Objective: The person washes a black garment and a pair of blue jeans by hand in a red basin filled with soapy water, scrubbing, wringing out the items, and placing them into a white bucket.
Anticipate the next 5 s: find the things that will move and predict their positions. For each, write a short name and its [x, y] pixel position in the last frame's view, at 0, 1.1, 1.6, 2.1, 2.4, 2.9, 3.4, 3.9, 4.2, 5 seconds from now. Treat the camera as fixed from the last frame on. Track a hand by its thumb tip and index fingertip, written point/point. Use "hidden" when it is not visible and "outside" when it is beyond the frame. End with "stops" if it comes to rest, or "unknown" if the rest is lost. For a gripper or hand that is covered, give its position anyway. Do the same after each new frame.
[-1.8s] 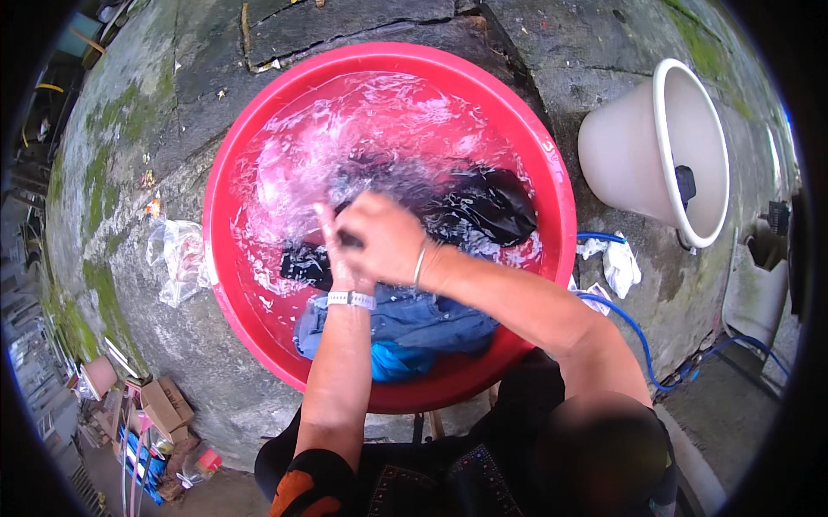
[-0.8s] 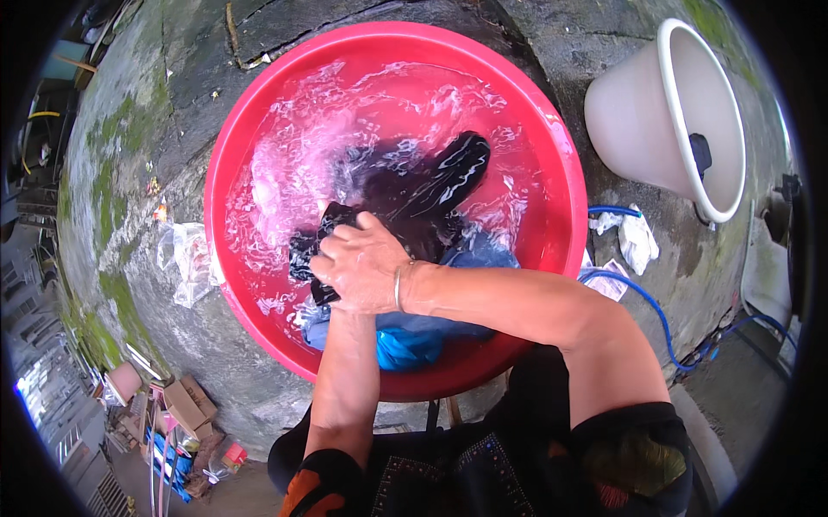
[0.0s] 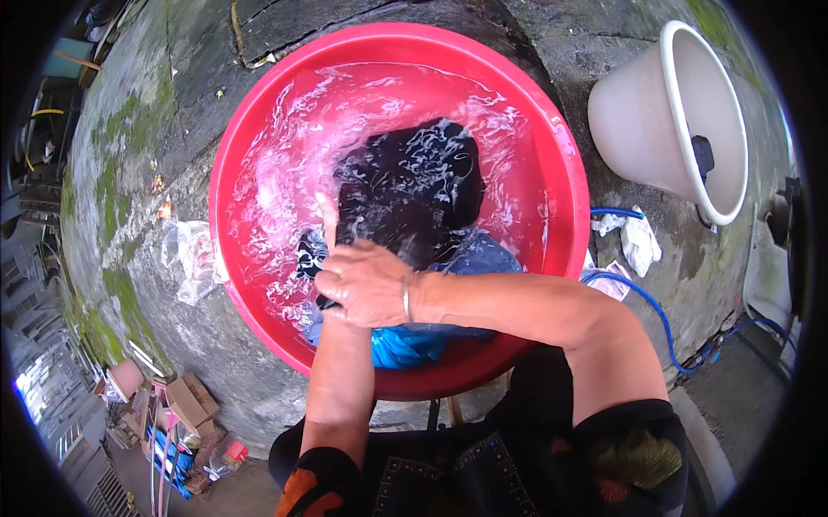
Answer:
black garment: [404, 194] [418, 199] [446, 180] [226, 261] [67, 361] [343, 267] [386, 249] [382, 202] [406, 213] [415, 204]
left hand: [332, 200]/[364, 186] [374, 233]/[367, 214] [371, 243]/[361, 203] unknown
right hand: [337, 294]/[342, 272] [462, 198]/[462, 163] [335, 285]/[317, 226] [431, 248]/[408, 141] [339, 225]/[313, 182] [503, 225]/[493, 180] [423, 265]/[410, 227] [404, 211]/[408, 185] [407, 158]/[413, 139] [436, 121]/[461, 118]

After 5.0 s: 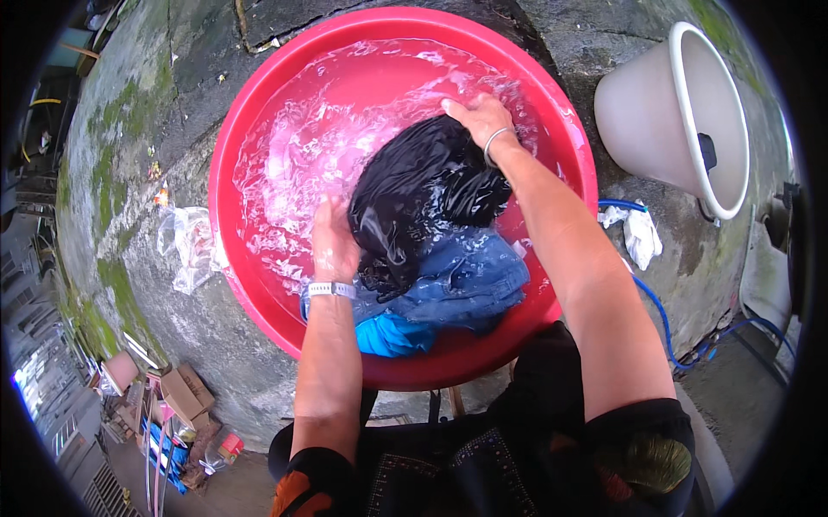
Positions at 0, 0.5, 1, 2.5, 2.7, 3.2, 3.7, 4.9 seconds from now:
black garment: [417, 191] [434, 197] [415, 226] [317, 226] [356, 196] [390, 185] [367, 213] [378, 216]
left hand: [329, 188]/[356, 179] [326, 204]/[354, 187] [331, 185]/[361, 171] [162, 235]/[190, 210] [251, 217]/[270, 213] [341, 244]/[336, 212] [334, 225]/[369, 199] [383, 204]/[415, 198]
right hand: [438, 108]/[462, 107] [329, 239]/[344, 222] [383, 184]/[391, 159] [403, 128]/[399, 154] [453, 93]/[456, 104] [454, 124]/[462, 111] [333, 293]/[350, 276] [373, 166]/[391, 162]

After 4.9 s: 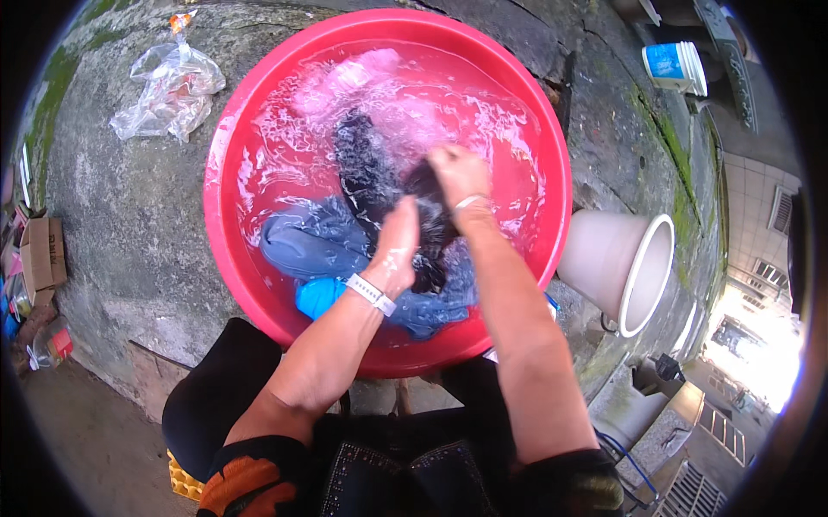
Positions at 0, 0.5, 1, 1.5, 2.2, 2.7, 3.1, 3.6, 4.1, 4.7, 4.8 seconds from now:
black garment: [395, 194] [395, 205] [389, 191] [397, 193] [413, 202] [418, 197] [415, 190] [537, 189] [666, 303] [435, 173] [424, 168]
left hand: [411, 187]/[432, 200] [381, 160]/[406, 167] [416, 194]/[429, 204] [380, 157]/[415, 172] [513, 207]/[504, 176] [357, 194]/[357, 169] [358, 183]/[358, 168] [510, 216]/[520, 142] unknown
right hand: [430, 155]/[435, 161] [407, 198]/[416, 176] [432, 169]/[439, 177] [407, 212]/[418, 198] [530, 180]/[531, 184] [474, 214]/[452, 180] [474, 224]/[474, 211] [552, 208]/[546, 166] unknown

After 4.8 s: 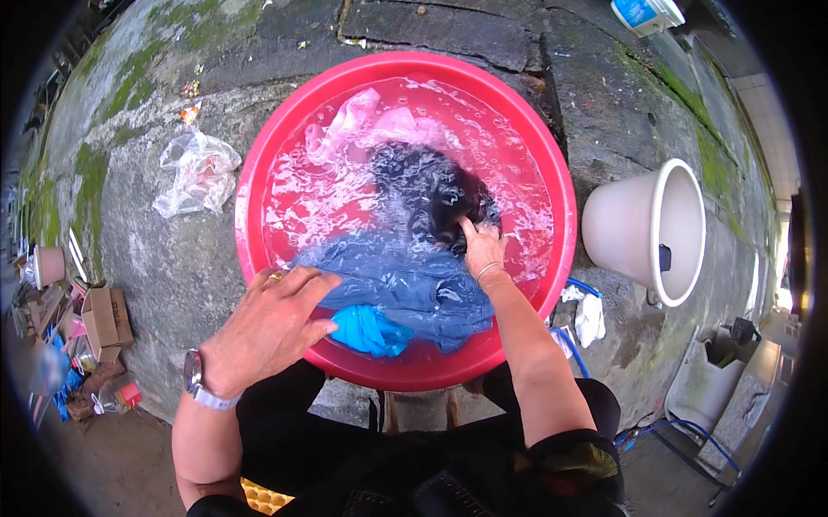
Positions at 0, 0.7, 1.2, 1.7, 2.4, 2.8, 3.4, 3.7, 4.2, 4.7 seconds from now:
black garment: [433, 191] [485, 176] [423, 231] [450, 283] [440, 276] [461, 278] [468, 281] [462, 281] [465, 282] [469, 272]
left hand: [329, 328]/[332, 282] [345, 325]/[346, 281] [405, 273]/[464, 279] [465, 326]/[499, 325] [433, 357]/[420, 350] [431, 337]/[424, 338] [433, 322]/[425, 319] [431, 319]/[424, 316] [431, 320]/[424, 317] [430, 312]/[422, 310]
right hand: [472, 246]/[462, 221] [555, 127]/[543, 92] [433, 310]/[449, 273] [491, 307]/[459, 311] [431, 284]/[444, 271] [632, 361]/[647, 344] [503, 479]/[506, 476] [485, 479]/[487, 478] [480, 477]/[489, 483] [505, 493]/[517, 489]

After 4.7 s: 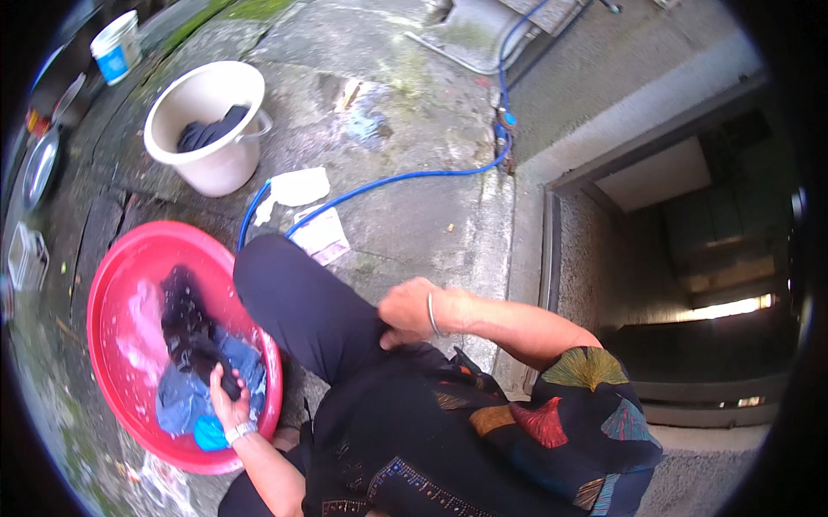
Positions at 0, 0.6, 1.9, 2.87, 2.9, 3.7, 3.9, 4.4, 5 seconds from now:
black garment: [192, 330] [183, 321] [178, 271] [173, 258] [173, 257] [162, 285] [177, 286] [168, 291] [160, 302]
left hand: [215, 366]/[220, 368] [214, 378]/[203, 386] [227, 328]/[219, 329] [223, 324]/[216, 325] [223, 324]/[215, 325] [212, 350]/[206, 351] [207, 332]/[211, 339] [163, 350]/[179, 341] [211, 343]/[206, 349]
right hand: [378, 345]/[400, 320] [163, 352]/[163, 344] [180, 287]/[174, 285] [172, 234]/[179, 262] [173, 233]/[181, 261] [208, 269]/[208, 270] [213, 285]/[214, 282] [194, 308]/[188, 354] [155, 326]/[165, 335]

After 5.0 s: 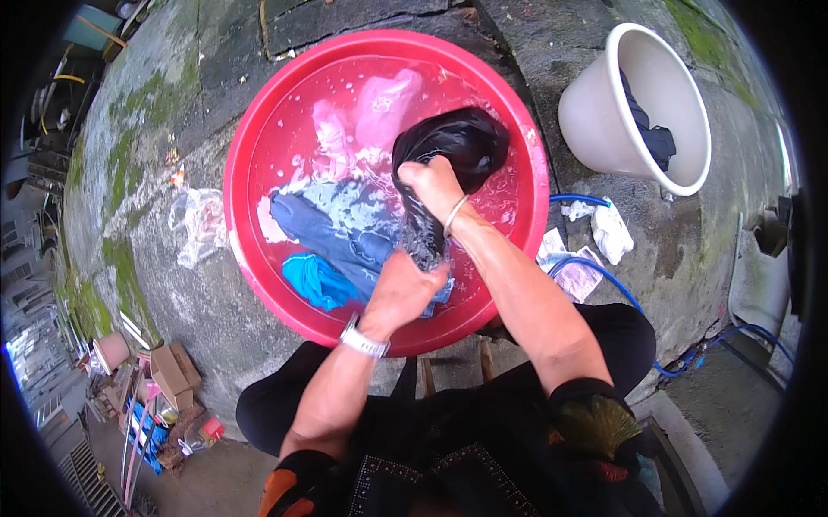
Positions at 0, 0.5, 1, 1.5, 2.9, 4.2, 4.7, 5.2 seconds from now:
black garment: [440, 162] [435, 194] [425, 200] [398, 228] [370, 264] [381, 287] [385, 317] [405, 325]
left hand: [443, 269]/[425, 254] [440, 296]/[432, 310] [347, 255]/[360, 259] [299, 226]/[333, 235] [329, 244]/[379, 230] [374, 275]/[405, 261] [353, 341]/[430, 328] [437, 294]/[395, 251]
right hand: [404, 171]/[400, 187] [402, 200]/[407, 211] [395, 215]/[396, 221] [384, 196]/[382, 206] [368, 237]/[388, 236] [386, 242]/[382, 236] [435, 213]/[402, 212] [410, 227]/[423, 233]

